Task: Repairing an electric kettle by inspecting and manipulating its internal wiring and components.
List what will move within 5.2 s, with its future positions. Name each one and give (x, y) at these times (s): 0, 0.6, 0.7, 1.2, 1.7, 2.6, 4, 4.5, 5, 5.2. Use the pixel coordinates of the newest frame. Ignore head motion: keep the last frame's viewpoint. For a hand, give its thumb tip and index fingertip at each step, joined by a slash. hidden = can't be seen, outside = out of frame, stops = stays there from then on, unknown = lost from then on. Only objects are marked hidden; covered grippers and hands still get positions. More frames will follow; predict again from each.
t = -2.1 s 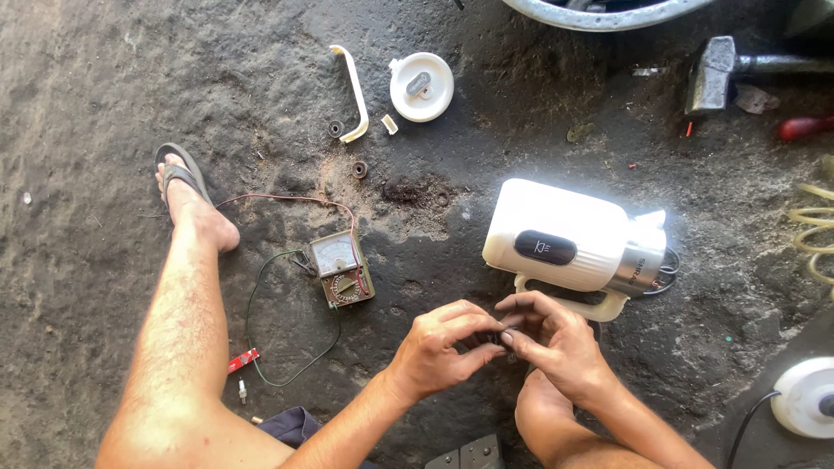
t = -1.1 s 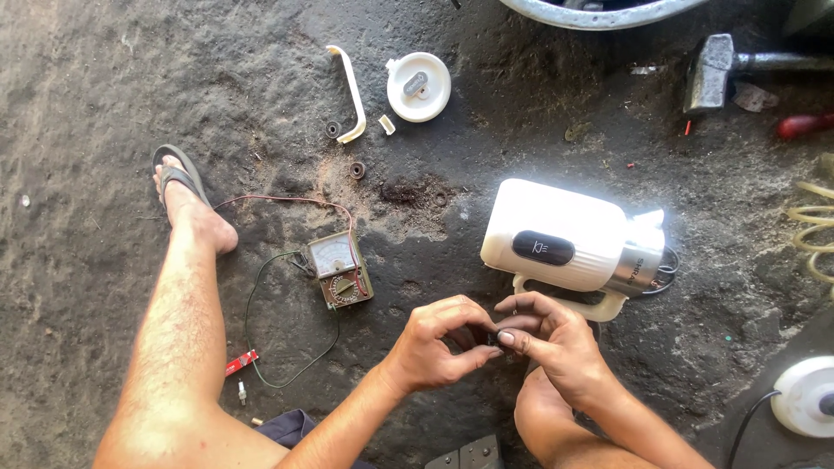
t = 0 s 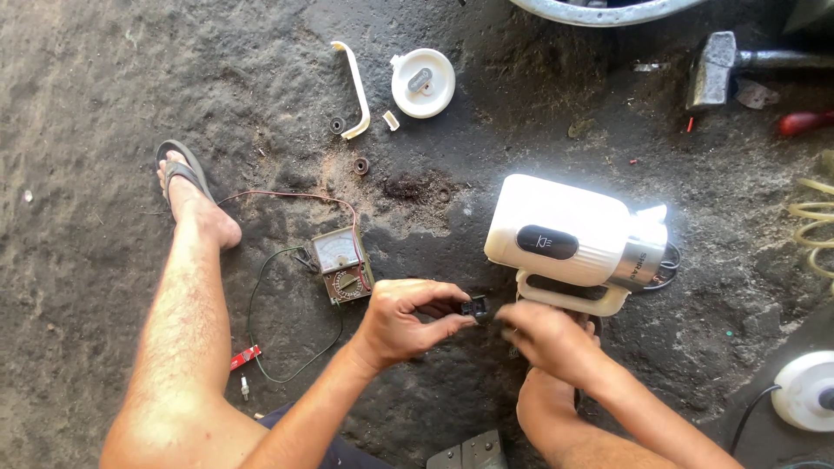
small black switch body: (473, 307) (438, 313) (444, 316) (467, 313) stops
small black switch cover: hidden (470, 344) (480, 329) (487, 307) (480, 311) (481, 313) (480, 304) (481, 304) hidden hidden
left hand: (468, 321)/(463, 297) (432, 327)/(427, 306) (436, 329)/(435, 308) (463, 324)/(462, 303) (465, 324)/(465, 307) stops
right hand: (509, 327)/(506, 305) (496, 361)/(478, 343) (486, 353)/(479, 332) (492, 324)/(498, 313) (486, 329)/(484, 302) (485, 330)/(484, 307) (482, 320)/(481, 299) stops

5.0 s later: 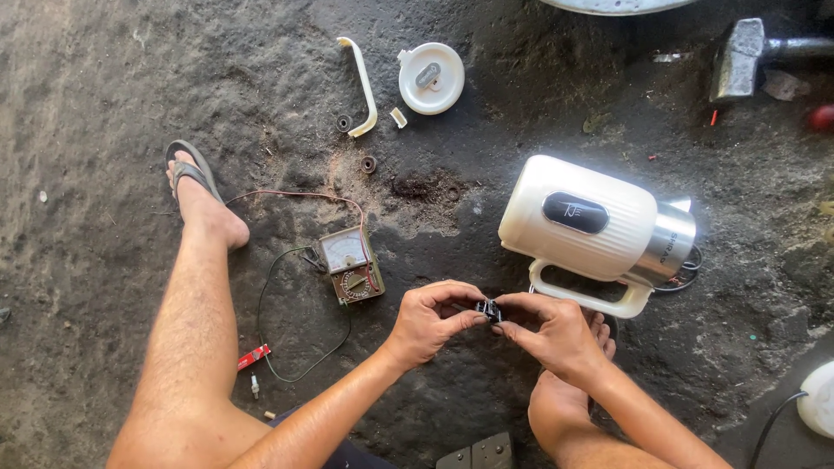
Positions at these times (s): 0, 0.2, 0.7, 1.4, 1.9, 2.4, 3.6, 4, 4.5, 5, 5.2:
left hand: (479, 318)/(480, 300) (479, 320)/(480, 303) (479, 320)/(480, 303) (477, 320)/(481, 305) (479, 316)/(480, 304) (480, 312)/(477, 299) (483, 326)/(472, 319) (483, 329)/(473, 322) (485, 331)/(473, 324) (481, 320)/(480, 316) (482, 320)/(479, 315)
right hand: (501, 325)/(495, 300) (499, 327)/(494, 301) (498, 330)/(494, 300) (497, 331)/(493, 302) (498, 327)/(493, 301) (493, 333)/(479, 304) (497, 336)/(489, 307) (500, 342)/(483, 309) (498, 339)/(483, 309) (501, 330)/(487, 298) (501, 329)/(490, 295)

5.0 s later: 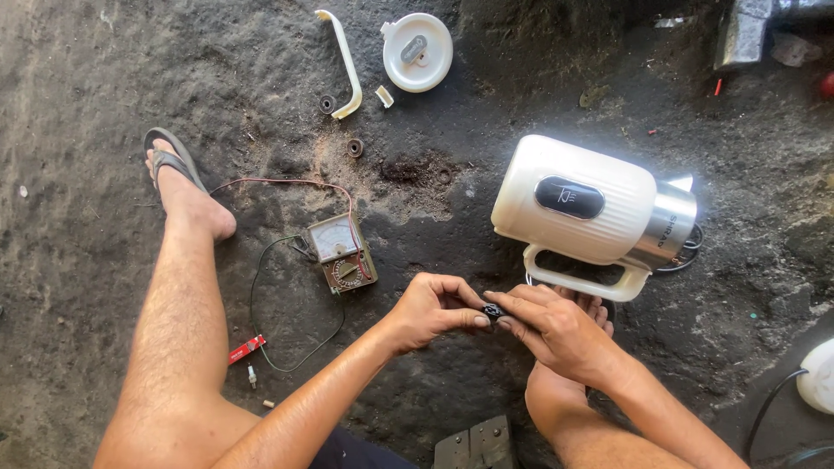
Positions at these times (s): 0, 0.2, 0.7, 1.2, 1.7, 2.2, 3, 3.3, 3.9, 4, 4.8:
small black switch body: (491, 311) (494, 309) (493, 305) (499, 300) (496, 304) (493, 306) (497, 302) (497, 292) stops
left hand: (482, 315)/(481, 310) (483, 315)/(480, 309) (481, 307)/(483, 302) (480, 306)/(486, 295) (483, 314)/(485, 298) (486, 320)/(486, 295) (487, 315)/(495, 286) stops
right hand: (503, 326)/(488, 293) (503, 325)/(491, 290) (503, 330)/(497, 292) (503, 319)/(499, 293) (501, 323)/(498, 296) (503, 325)/(496, 294) (517, 325)/(508, 290) (516, 311)/(504, 276) (514, 316)/(515, 288) stops

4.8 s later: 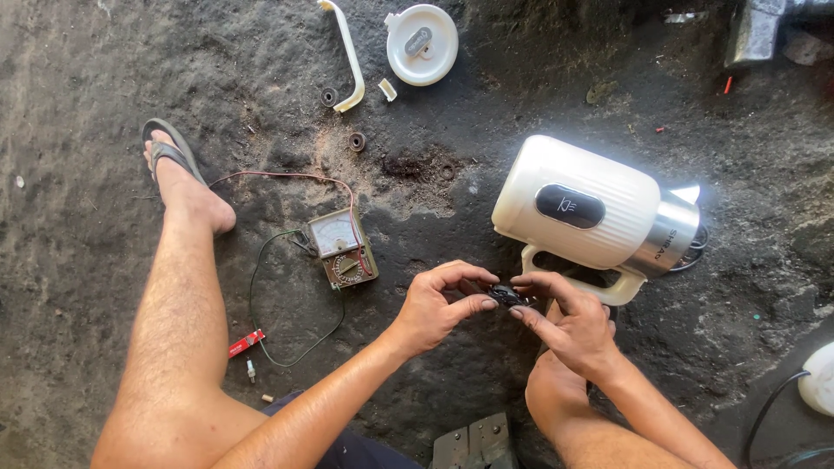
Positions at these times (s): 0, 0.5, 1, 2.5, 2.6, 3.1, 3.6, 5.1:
white electric kettle: (590, 210) (590, 210) (590, 210) (590, 210) (590, 210) (586, 222) (608, 180) (825, 182)
small black switch body: (504, 296) (506, 295) (506, 296) (537, 352) (537, 352) (537, 352) (537, 352) (553, 320)
left hand: (491, 304)/(494, 283) (491, 305)/(494, 277) (492, 304)/(494, 273) (480, 278)/(484, 253) (479, 273)/(482, 248) (477, 270)/(484, 249) (468, 247)/(481, 233) (552, 319)/(559, 278)
right hand: (516, 313)/(518, 281) (516, 313)/(519, 285) (518, 315)/(521, 273) (501, 334)/(505, 276) (514, 353)/(524, 295) (620, 291)/(616, 281) (641, 260)/(634, 251) (825, 269)/(830, 249)

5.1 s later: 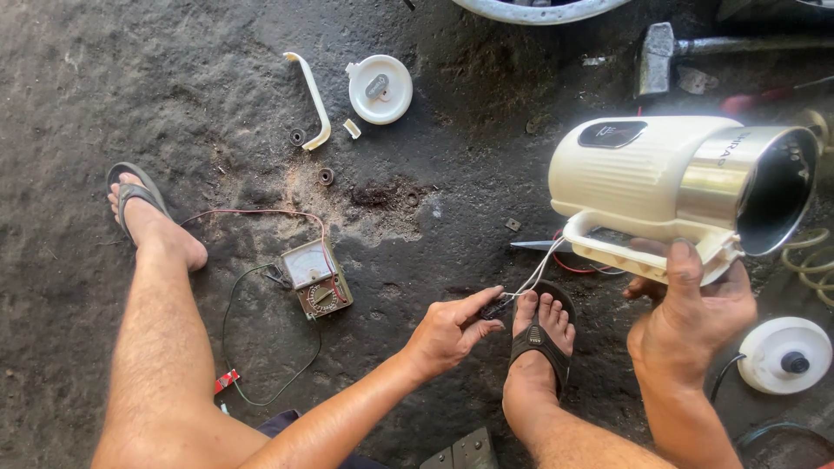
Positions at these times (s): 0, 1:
white electric kettle: (671, 186) outside
left hand: (498, 326)/(499, 288) (595, 397)/(613, 365)
right hand: (679, 246)/(683, 234) outside

